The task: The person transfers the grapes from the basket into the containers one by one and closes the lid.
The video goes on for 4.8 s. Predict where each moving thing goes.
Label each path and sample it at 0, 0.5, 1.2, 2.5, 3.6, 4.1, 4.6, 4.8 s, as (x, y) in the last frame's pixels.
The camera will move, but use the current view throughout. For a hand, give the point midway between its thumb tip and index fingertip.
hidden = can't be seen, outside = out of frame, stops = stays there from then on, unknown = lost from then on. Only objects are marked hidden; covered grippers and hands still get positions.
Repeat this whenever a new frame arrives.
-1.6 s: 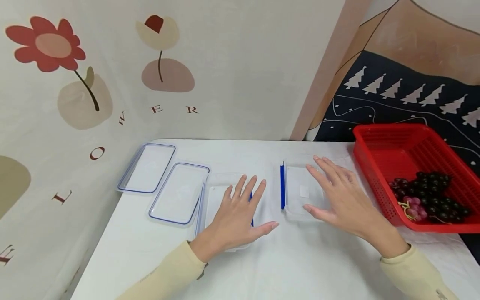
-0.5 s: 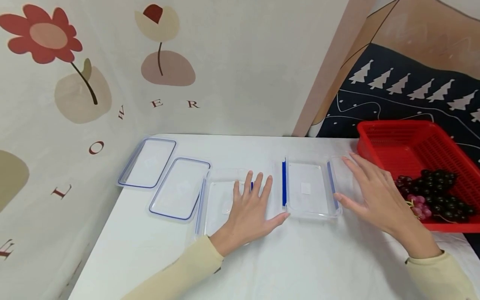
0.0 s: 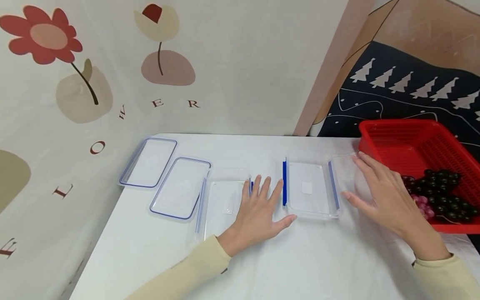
right hand: (343, 176) (355, 176) (378, 173) (409, 168) (428, 171) unknown

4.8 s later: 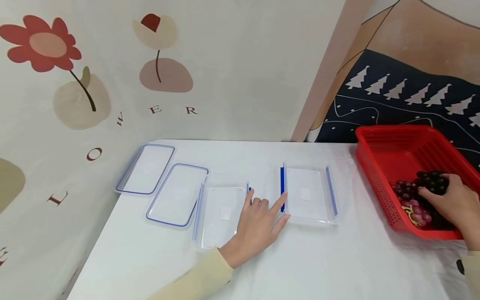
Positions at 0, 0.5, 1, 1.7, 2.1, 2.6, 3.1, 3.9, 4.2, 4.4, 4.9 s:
small bunch of black grapes: (433, 184) (444, 178) (456, 174) (427, 169) (414, 169) (399, 168) (374, 167) (325, 174) (319, 175) (314, 176) (305, 179)
right hand: (433, 186) (447, 175) (459, 168) (429, 163) (417, 163) (400, 163) (374, 163) (323, 170) (315, 170) (312, 171) (301, 173)

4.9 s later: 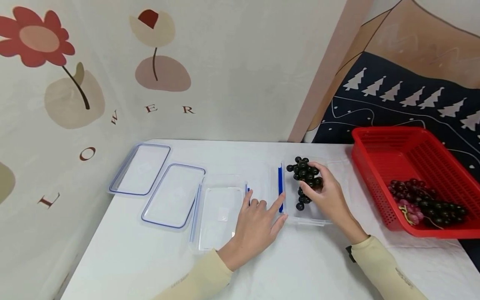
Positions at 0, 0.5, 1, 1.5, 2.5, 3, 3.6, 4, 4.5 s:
small bunch of black grapes: (304, 179) (299, 182) (295, 187) stops
right hand: (299, 174) (292, 178) (289, 178) (293, 181) (289, 179) (293, 176) (303, 179) (313, 177) (328, 173)

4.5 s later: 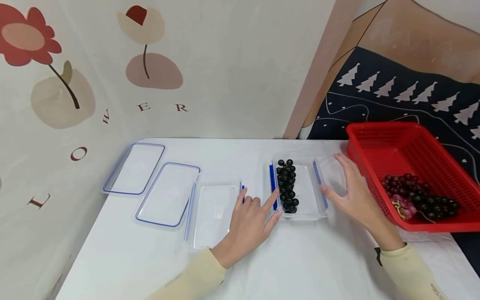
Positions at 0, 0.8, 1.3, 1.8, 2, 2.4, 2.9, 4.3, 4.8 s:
right hand: (322, 170) (347, 162) (361, 165) (379, 164) (386, 163) (397, 163) (409, 170) (424, 194) unknown

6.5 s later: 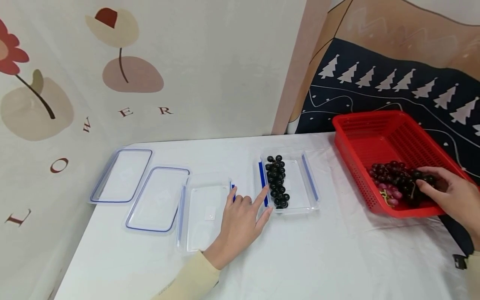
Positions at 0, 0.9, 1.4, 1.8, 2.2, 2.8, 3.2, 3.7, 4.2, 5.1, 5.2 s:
large bunch of black grapes: (416, 186) (418, 162) (413, 158) (398, 164) (390, 166) (361, 164) (338, 170) (314, 180) (301, 187) (297, 182) (296, 183)
right hand: (417, 178) (445, 157) (447, 151) (432, 150) (417, 144) (388, 139) (359, 145) (329, 155) (314, 160) (302, 155) (302, 157)

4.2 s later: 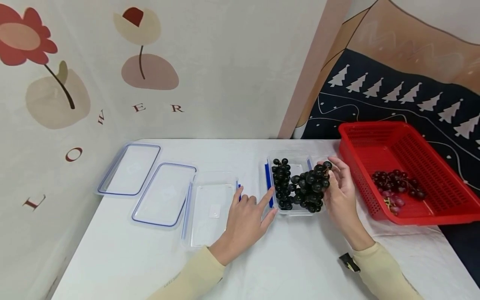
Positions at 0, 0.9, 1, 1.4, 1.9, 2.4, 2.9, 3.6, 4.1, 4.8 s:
large bunch of black grapes: (310, 187) (304, 185) (303, 185) (304, 187) (302, 187) (300, 184) (298, 184) stops
right hand: (321, 163) (309, 158) (308, 161) (308, 162) (300, 168) (297, 168) (294, 165) (293, 168) (289, 174) (286, 174)

